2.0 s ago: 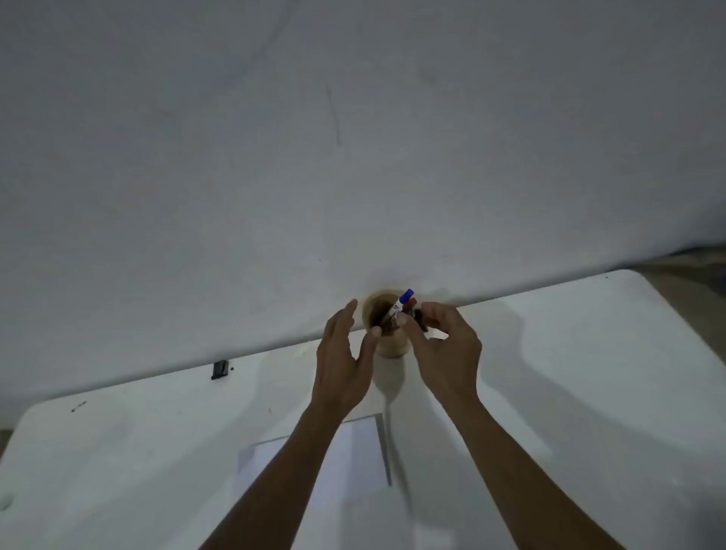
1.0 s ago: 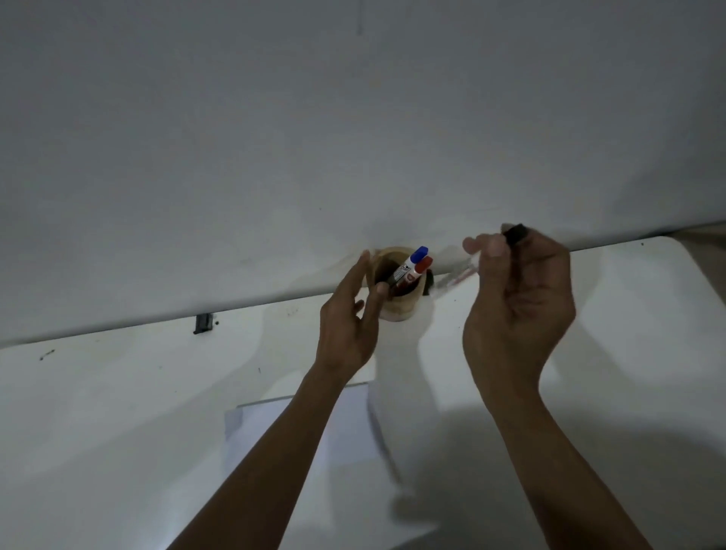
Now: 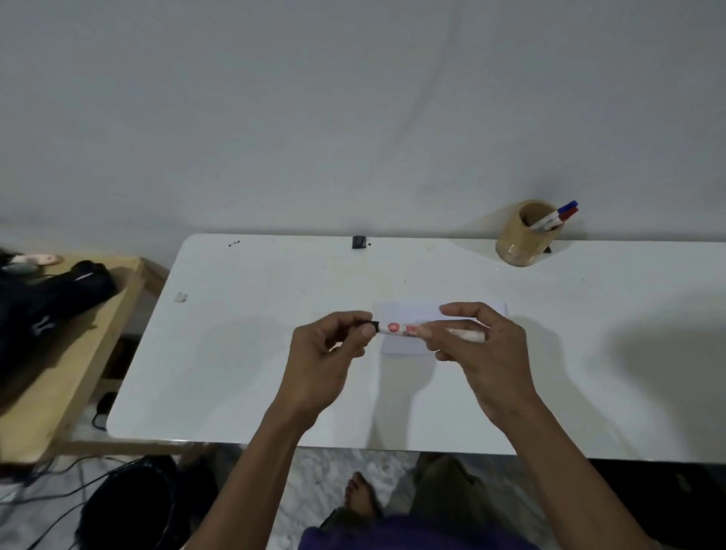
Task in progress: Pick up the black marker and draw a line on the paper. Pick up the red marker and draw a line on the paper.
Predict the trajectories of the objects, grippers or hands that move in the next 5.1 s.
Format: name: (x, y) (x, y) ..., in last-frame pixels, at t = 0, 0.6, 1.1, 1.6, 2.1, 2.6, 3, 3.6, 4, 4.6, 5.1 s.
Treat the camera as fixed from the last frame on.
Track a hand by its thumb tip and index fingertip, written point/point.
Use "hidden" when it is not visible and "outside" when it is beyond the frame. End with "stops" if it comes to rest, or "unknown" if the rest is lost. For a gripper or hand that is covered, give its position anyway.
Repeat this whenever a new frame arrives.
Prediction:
black marker: (427, 331) (427, 292) (465, 269) (452, 293) (429, 300) (428, 305) (429, 307) (429, 308) (433, 282) (437, 273) (420, 288)
black marker cap: (373, 327) (380, 308) (339, 286) (344, 286) (344, 286) (344, 286) (344, 286) (344, 286) (344, 286) (343, 281) (362, 293)
left hand: (366, 328)/(372, 320) (374, 307)/(379, 315) (342, 287)/(337, 291) (356, 291)/(340, 277) (384, 332)/(377, 315) (384, 336)/(377, 314) (383, 335)/(377, 315) (383, 335)/(376, 315) (377, 324)/(368, 309) (347, 283)/(348, 285) (359, 295)/(370, 294)
right hand: (422, 331)/(439, 312) (413, 291)/(406, 294) (450, 269)/(446, 271) (424, 293)/(434, 290) (404, 303)/(409, 298) (403, 305)/(408, 303) (402, 307)/(408, 306) (402, 310)/(409, 308) (406, 291)/(419, 281) (422, 273)/(425, 272) (405, 285)/(402, 285)

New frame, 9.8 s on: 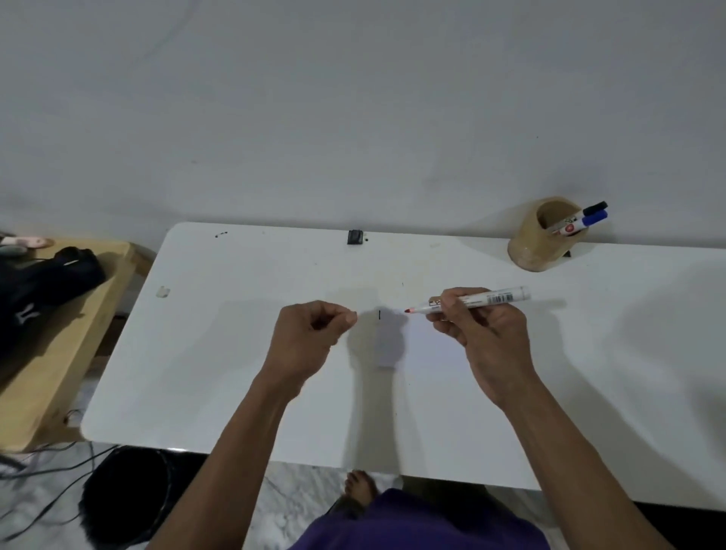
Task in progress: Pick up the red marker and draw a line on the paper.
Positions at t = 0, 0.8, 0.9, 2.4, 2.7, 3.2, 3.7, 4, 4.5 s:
red marker: (468, 302) (461, 309) (453, 315) (428, 318) (428, 320) (428, 315) (449, 286) (460, 284) (462, 300)
left hand: (353, 316)/(352, 321) (349, 301)/(329, 283) (364, 326)/(349, 307) (374, 349)/(350, 313) (374, 347)/(350, 312) (375, 347)/(350, 312) (355, 326)/(337, 316) (344, 299)/(337, 283) (329, 305)/(329, 308)
right hand: (447, 298)/(443, 298) (424, 308)/(438, 304) (418, 314)/(430, 309) (398, 315)/(407, 318) (398, 317)/(408, 320) (397, 316)/(407, 316) (424, 295)/(430, 281) (442, 283)/(448, 278) (444, 299)/(445, 291)

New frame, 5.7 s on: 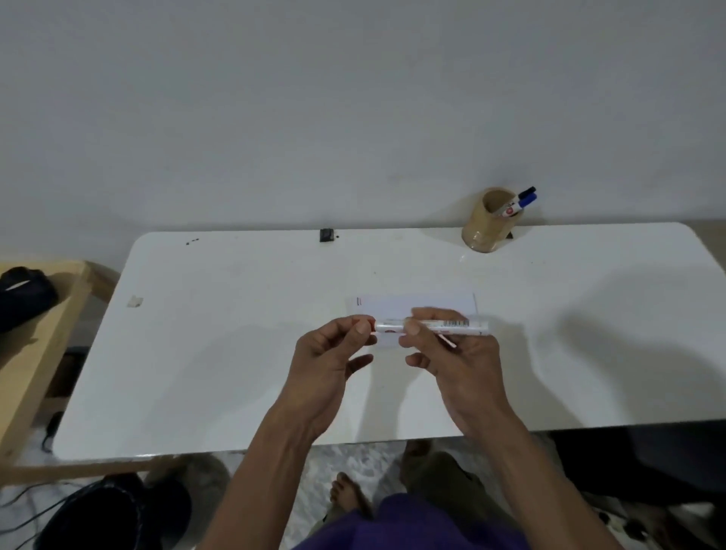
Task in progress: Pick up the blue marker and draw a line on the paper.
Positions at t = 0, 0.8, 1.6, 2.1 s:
red marker: (430, 327) (561, 178) (515, 189) (516, 190)
red marker cap: (370, 324) (579, 157) (542, 175) (523, 184)
left hand: (365, 327)/(375, 324) (503, 205)/(479, 188) (519, 212)/(502, 180) (514, 214)/(497, 181)
right hand: (412, 324)/(411, 314) (551, 185)/(595, 138) (530, 177)/(527, 181) (525, 195)/(531, 200)

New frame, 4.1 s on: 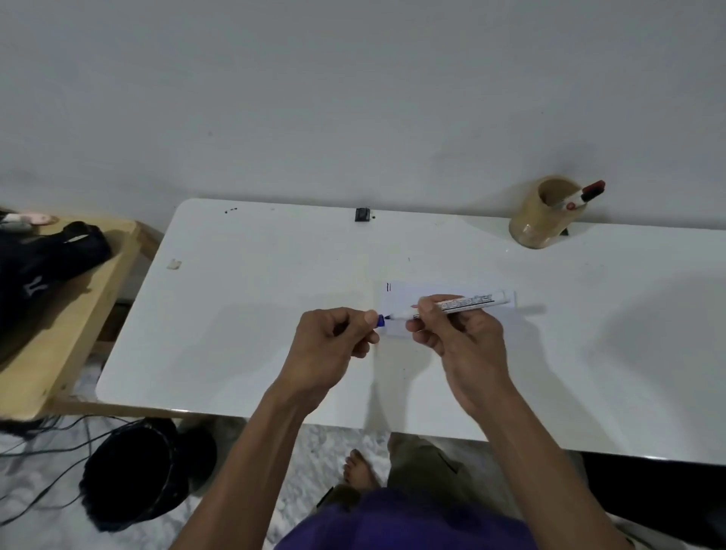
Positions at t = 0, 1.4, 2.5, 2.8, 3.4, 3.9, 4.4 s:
blue marker: (448, 306) (444, 282) (435, 288) (435, 289) (454, 253) (450, 252) (443, 250)
blue marker cap: (379, 321) (351, 258) (351, 258) (351, 258) (351, 258) (350, 259) (377, 248)
left hand: (371, 312)/(378, 329) (387, 310)/(372, 286) (386, 314)/(368, 283) (385, 314)/(368, 283) (363, 288)/(346, 275) (350, 264)/(348, 262) (374, 247)/(386, 253)
right hand: (422, 303)/(419, 305) (414, 284)/(423, 282) (407, 289)/(417, 290) (406, 289)/(417, 292) (422, 259)/(435, 249) (427, 257)/(435, 248) (425, 244)/(426, 247)

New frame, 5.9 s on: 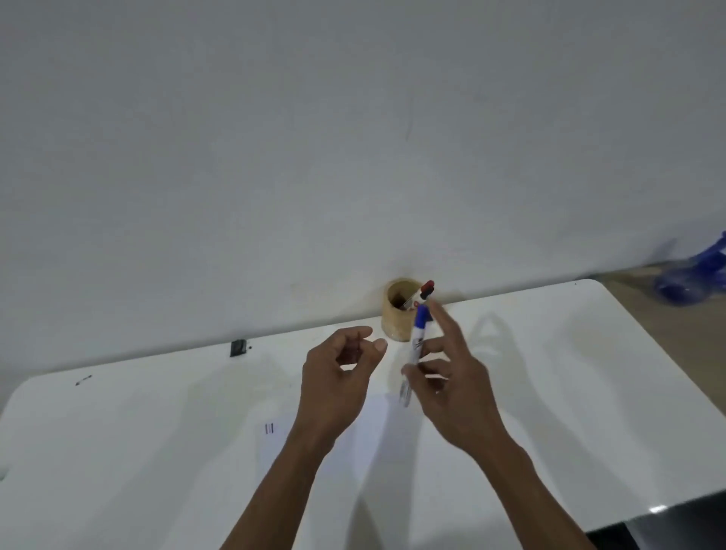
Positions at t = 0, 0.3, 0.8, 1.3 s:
blue marker: (414, 355) (456, 268) (421, 277) (412, 287)
blue marker cap: (421, 315) (478, 245) (436, 265) (419, 278)
left hand: (381, 342)/(376, 333) (414, 313)/(385, 290) (425, 303)/(416, 267) (421, 302)/(411, 268)
right hand: (410, 363)/(429, 299) (453, 268)/(483, 238) (429, 267)/(438, 261) (425, 269)/(425, 272)

